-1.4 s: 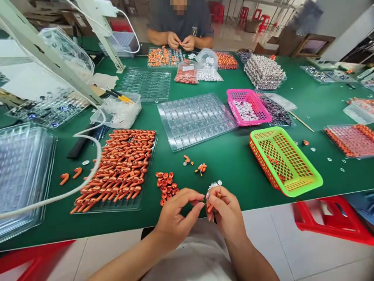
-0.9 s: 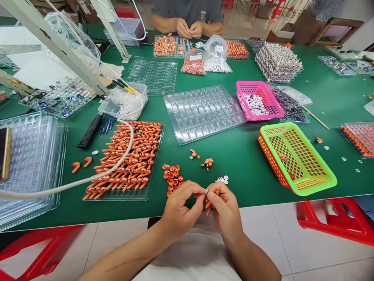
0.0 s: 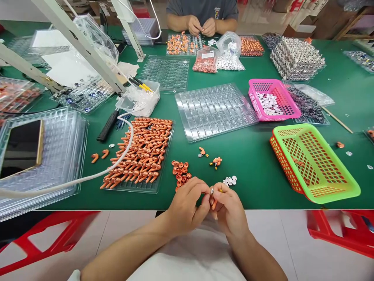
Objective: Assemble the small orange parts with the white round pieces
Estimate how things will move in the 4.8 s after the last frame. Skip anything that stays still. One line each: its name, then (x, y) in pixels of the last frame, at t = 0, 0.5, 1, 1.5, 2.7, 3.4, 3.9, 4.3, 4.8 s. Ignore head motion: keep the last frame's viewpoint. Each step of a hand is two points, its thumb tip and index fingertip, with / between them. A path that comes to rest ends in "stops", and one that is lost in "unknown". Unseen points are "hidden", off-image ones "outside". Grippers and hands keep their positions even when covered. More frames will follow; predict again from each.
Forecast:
orange earbud housing: (214, 203) (211, 209) (212, 203) (218, 200) (220, 203) (225, 202) (224, 206) (225, 204) (225, 199)
small white round piece: (212, 190) (204, 196) (198, 183) (215, 188) (219, 192) (224, 190) (221, 197) (223, 194) (222, 192)
left hand: (206, 195)/(210, 198) (195, 194)/(200, 197) (191, 183)/(193, 189) (209, 189)/(211, 195) (212, 196)/(221, 196) (217, 203)/(231, 192) (218, 201)/(226, 199) (220, 203)/(228, 198) (218, 202)/(229, 189)
right hand: (214, 191)/(215, 198) (210, 201)/(212, 210) (210, 192)/(212, 200) (219, 190)/(219, 199) (219, 192)/(221, 200) (223, 195)/(224, 202) (221, 197)/(223, 204) (222, 196)/(224, 203) (224, 190)/(225, 197)

